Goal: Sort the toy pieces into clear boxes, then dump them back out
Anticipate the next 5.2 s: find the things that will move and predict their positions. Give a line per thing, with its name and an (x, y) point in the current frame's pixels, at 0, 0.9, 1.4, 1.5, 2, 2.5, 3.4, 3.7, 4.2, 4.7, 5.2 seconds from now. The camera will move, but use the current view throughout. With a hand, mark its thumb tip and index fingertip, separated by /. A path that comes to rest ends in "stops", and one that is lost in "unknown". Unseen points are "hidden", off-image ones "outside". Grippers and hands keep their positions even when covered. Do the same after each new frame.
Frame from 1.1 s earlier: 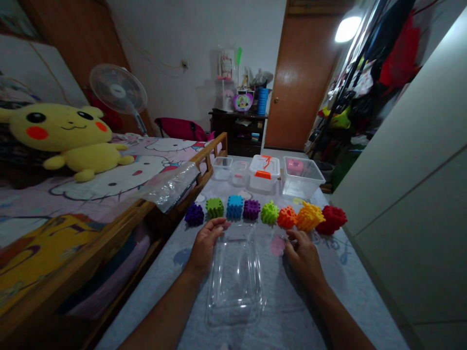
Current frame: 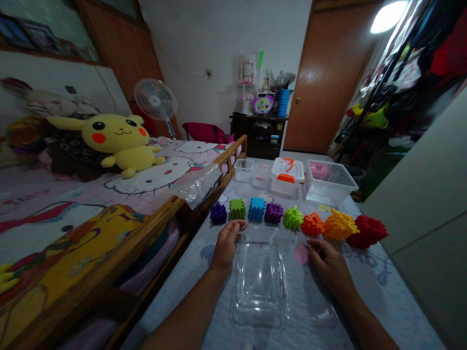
dark indigo spiky toy block: (218, 213) (219, 211) (221, 214) (221, 214) (222, 216) (223, 219) (267, 252) (266, 253) (266, 250) stops
left hand: (239, 224)/(244, 224) (226, 218)/(223, 202) (216, 225)/(226, 210) (217, 224)/(227, 211) (218, 226)/(225, 214) (219, 231)/(227, 213) (257, 266)/(265, 246) (258, 271)/(267, 241) (258, 260)/(262, 244) (233, 214)/(233, 203) (238, 220)/(244, 192)

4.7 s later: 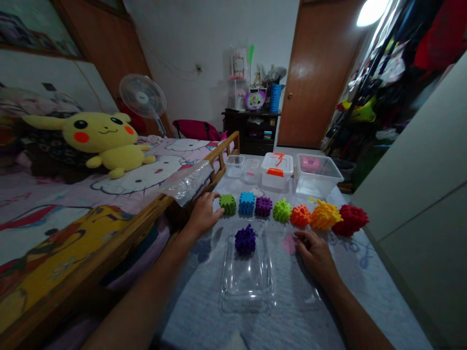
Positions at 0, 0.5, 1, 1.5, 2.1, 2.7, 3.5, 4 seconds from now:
olive green toy cube: (228, 204) (229, 204) (230, 205) (230, 206) (224, 206) (251, 270) (252, 279) (253, 275)
left hand: (223, 209)/(223, 198) (229, 215)/(234, 188) (229, 214)/(238, 193) (229, 216)/(238, 193) (224, 216)/(229, 189) (242, 286)/(267, 249) (247, 293)/(264, 260) (244, 288)/(251, 267)

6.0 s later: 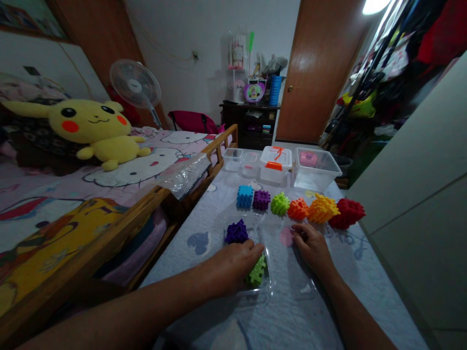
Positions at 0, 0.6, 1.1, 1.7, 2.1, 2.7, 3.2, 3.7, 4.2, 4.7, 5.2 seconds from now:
olive green toy cube: (255, 269) (256, 270) (259, 272) (246, 252) (223, 203) stops
bright lime spiky toy block: (280, 204) (280, 204) (280, 204) (280, 204) (280, 204) (280, 204) (280, 204) (280, 204) (284, 207) (285, 207) (284, 193)
left hand: (249, 285)/(264, 257) (251, 286)/(263, 261) (243, 281)/(263, 263) (233, 267)/(257, 239) (222, 217)/(226, 201) (224, 213)/(231, 197) (224, 215)/(228, 179) (276, 216)/(288, 190) (278, 216)/(290, 197) (279, 215)/(288, 202) (275, 201)/(286, 187)

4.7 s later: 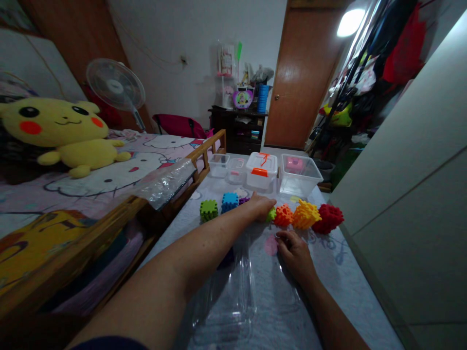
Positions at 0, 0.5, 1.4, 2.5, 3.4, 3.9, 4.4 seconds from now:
bright lime spiky toy block: (270, 214) (268, 200) (235, 295) (233, 298) (227, 294) stops
left hand: (264, 222)/(273, 208) (260, 208)/(271, 194) (219, 307)/(237, 286) (218, 311)/(240, 280) (200, 260)/(200, 244) (206, 258)/(205, 244) (207, 255)/(211, 244)
right hand: (280, 241)/(275, 237) (280, 241)/(275, 237) (279, 241)/(276, 236) (283, 245)/(286, 239) (290, 241)/(291, 242) (262, 246)/(264, 246) (255, 245)/(258, 244)

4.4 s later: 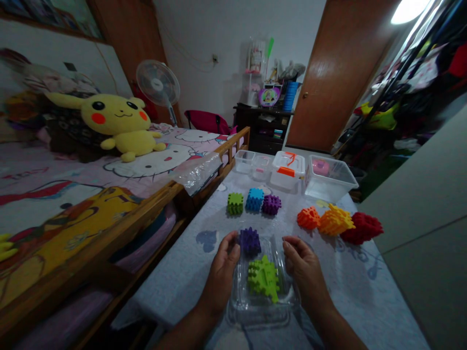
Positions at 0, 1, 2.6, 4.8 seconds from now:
clear plastic clamshell box: (260, 274) (259, 269) (248, 270) hidden
bright lime spiky toy block: (263, 277) (261, 276) (251, 281) hidden
left hand: (238, 242)/(238, 233) (241, 244)/(238, 239) (234, 252)/(224, 260) unknown
right hand: (283, 242)/(284, 241) (278, 243)/(277, 239) (271, 256)/(268, 242) (273, 260)/(268, 245)

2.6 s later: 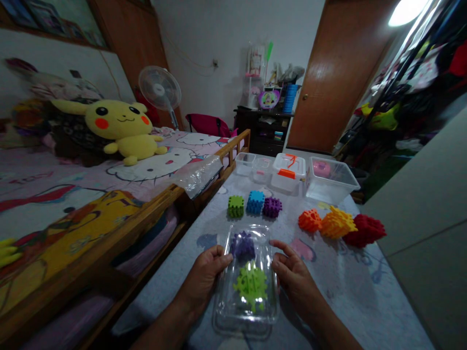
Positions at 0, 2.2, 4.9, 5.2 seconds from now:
clear plastic clamshell box: (248, 274) hidden (235, 179) (237, 178)
dark indigo spiky toy block: (243, 246) hidden (237, 172) (238, 171)
bright lime spiky toy block: (251, 286) hidden (235, 181) (238, 180)

